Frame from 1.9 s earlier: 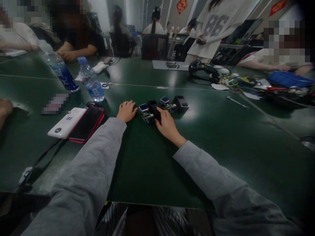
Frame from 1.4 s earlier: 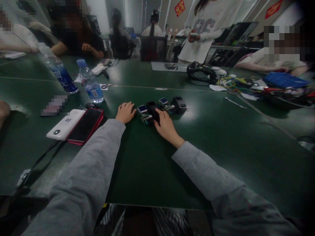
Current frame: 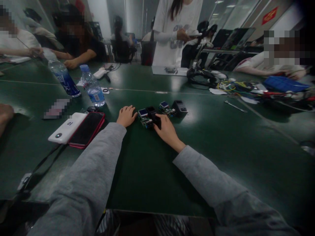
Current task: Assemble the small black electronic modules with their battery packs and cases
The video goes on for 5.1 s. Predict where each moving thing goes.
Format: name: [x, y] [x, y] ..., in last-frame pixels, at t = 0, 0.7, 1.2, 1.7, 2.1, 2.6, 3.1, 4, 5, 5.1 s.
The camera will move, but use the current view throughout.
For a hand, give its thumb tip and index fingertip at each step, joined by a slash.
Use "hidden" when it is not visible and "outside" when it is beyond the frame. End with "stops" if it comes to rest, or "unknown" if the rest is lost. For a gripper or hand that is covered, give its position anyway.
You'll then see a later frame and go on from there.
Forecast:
right hand: [155, 124]/[156, 115] [164, 118]/[164, 110] [167, 116]/[164, 113] [173, 118]/[172, 114] [176, 115]/[175, 111] [172, 115]/[170, 112] [170, 115]/[168, 114] stops

